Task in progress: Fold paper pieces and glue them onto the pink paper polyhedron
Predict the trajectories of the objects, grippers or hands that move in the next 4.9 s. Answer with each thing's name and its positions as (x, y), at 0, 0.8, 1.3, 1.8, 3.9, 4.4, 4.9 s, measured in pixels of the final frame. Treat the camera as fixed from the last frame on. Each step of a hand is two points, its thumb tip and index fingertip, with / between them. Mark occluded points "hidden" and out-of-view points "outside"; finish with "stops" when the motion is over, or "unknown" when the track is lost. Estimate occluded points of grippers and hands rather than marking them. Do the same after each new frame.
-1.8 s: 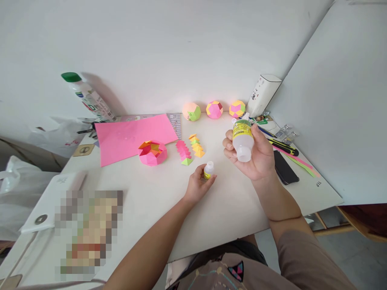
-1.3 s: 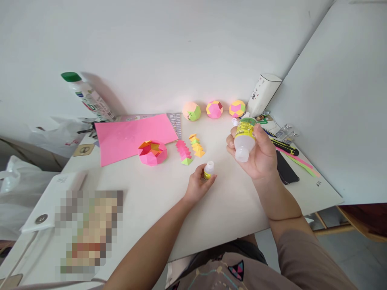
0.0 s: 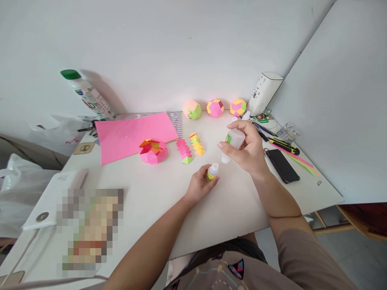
large translucent glue bottle: (233, 143) (229, 147) (226, 149) (225, 150) (190, 169) (191, 167) (193, 167)
large translucent glue bottle: hidden hidden hidden hidden hidden (249, 136) (253, 162)
left hand: (218, 177)/(214, 168) (218, 177)/(214, 169) (218, 178)/(214, 169) (218, 178)/(214, 169) (198, 166)/(191, 156) stops
right hand: (218, 146)/(230, 129) (214, 143)/(223, 138) (213, 143)/(217, 143) (213, 144)/(217, 143) unknown

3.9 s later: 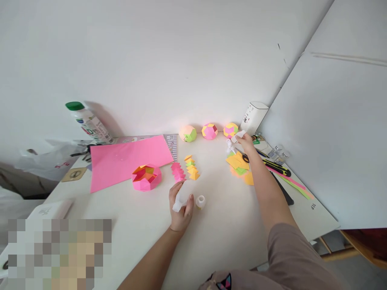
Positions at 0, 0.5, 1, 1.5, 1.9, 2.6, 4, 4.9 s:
large translucent glue bottle: (182, 198) (183, 195) (185, 195) (184, 196) (185, 195) (180, 189) (187, 189) (226, 162)
large translucent glue bottle: hidden (233, 174) (235, 204) (232, 204) (226, 200) (222, 192) hidden (209, 171)
left hand: (190, 194)/(183, 183) (191, 194)/(183, 184) (192, 194)/(185, 184) (192, 194)/(186, 184) (192, 194)/(186, 181) (185, 189)/(177, 210) (194, 193)/(186, 179) (193, 207)/(189, 178)

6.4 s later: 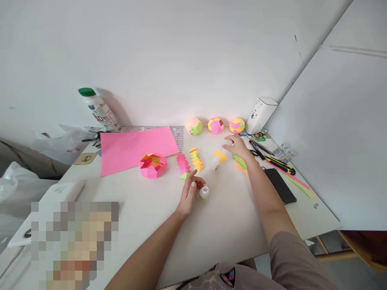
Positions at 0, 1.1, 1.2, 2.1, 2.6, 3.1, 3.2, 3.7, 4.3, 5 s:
large translucent glue bottle: (227, 146) (227, 137) (225, 140) stops
large translucent glue bottle: (215, 164) (215, 164) (215, 164) (210, 142) stops
white nozzle cap: hidden hidden hidden hidden hidden hidden hidden (240, 141) (243, 156) (239, 140)
yellow paper piece: (221, 157) (222, 147) stops
left hand: (193, 181)/(198, 170) (194, 181)/(199, 172) (195, 182)/(200, 172) (198, 184)/(204, 174) (196, 185)/(203, 176) (199, 186)/(205, 176) stops
right hand: (222, 146)/(223, 140) (222, 136)/(224, 132) (224, 138)/(223, 136) (207, 149)/(210, 142) unknown

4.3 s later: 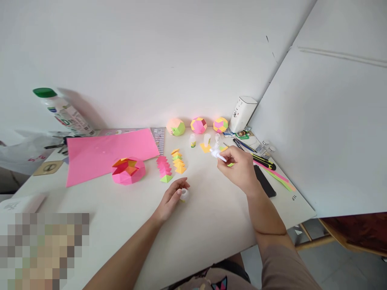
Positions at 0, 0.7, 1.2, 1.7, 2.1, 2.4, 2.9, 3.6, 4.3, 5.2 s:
white nozzle cap: (218, 155) (223, 139) hidden hidden hidden hidden hidden hidden hidden hidden
white nozzle cap: hidden hidden (220, 136) (211, 163) (208, 173) (203, 173) (195, 178) (184, 188) (183, 191) (183, 192)
left hand: (180, 188)/(187, 180) (179, 186)/(187, 179) (179, 186)/(187, 179) (180, 187)/(188, 180) (181, 188)/(188, 180) (183, 189)/(189, 182) (189, 199)/(191, 185) (190, 198)/(192, 191) stops
right hand: (223, 159)/(222, 162) (225, 142)/(221, 139) (221, 138)/(219, 136) (213, 165)/(211, 163) (211, 170)/(210, 172) (207, 168)/(205, 172) (199, 175)/(198, 175) (188, 187)/(183, 186) (188, 192)/(176, 186) (186, 193)/(167, 180)

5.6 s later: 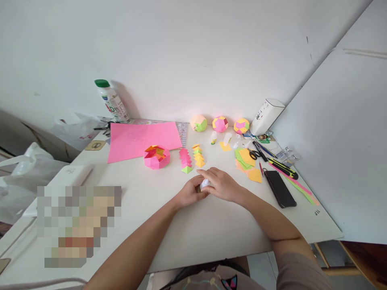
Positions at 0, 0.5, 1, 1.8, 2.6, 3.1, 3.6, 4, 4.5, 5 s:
small glue bottle with yellow label: (202, 187) (202, 187) (202, 187) (200, 185) (206, 197) (207, 194) (207, 191) (208, 199) (207, 201) (212, 201)
white nozzle cap: (206, 184) (206, 184) (205, 183) (206, 178) (213, 187) (214, 179) (215, 177) (214, 178) (215, 182) (219, 184)
left hand: (208, 192)/(209, 189) (209, 192)/(209, 189) (209, 193)/(209, 190) (209, 189)/(207, 185) (213, 211)/(211, 206) (212, 196)/(214, 196) (216, 196)/(211, 195) (215, 199)/(209, 203) (210, 201)/(210, 208) (217, 211)/(210, 208)
right hand: (203, 187)/(193, 170) (204, 186)/(193, 169) (204, 188)/(195, 164) (205, 187)/(202, 157) (200, 194)/(195, 202) (201, 178)/(198, 192) (202, 174)/(207, 188) (206, 174)/(210, 190) (213, 181)/(198, 190) (204, 189)/(211, 205)

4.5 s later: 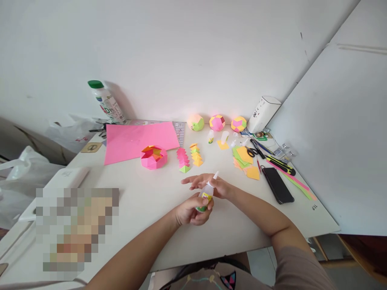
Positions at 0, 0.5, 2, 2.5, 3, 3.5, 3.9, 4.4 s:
small glue bottle with yellow label: (204, 199) (209, 199) (226, 177) (222, 177) (227, 174) stops
white nozzle cap: (213, 180) (216, 182) (227, 164) (219, 165) (226, 162) stops
open pink paper polyhedron: (154, 157) (154, 157) (154, 157) (154, 157) (154, 157) (154, 157) (157, 161) (208, 193)
left hand: (208, 199)/(208, 206) (215, 209)/(208, 206) (184, 174)/(188, 163) (185, 175)/(188, 166) (184, 169)/(182, 163) (157, 162)/(154, 160) (162, 162)/(161, 166) (207, 192)/(206, 187)
right hand: (209, 179)/(195, 188) (201, 187)/(209, 203) (227, 173)/(223, 170) (222, 175)/(221, 170) stops

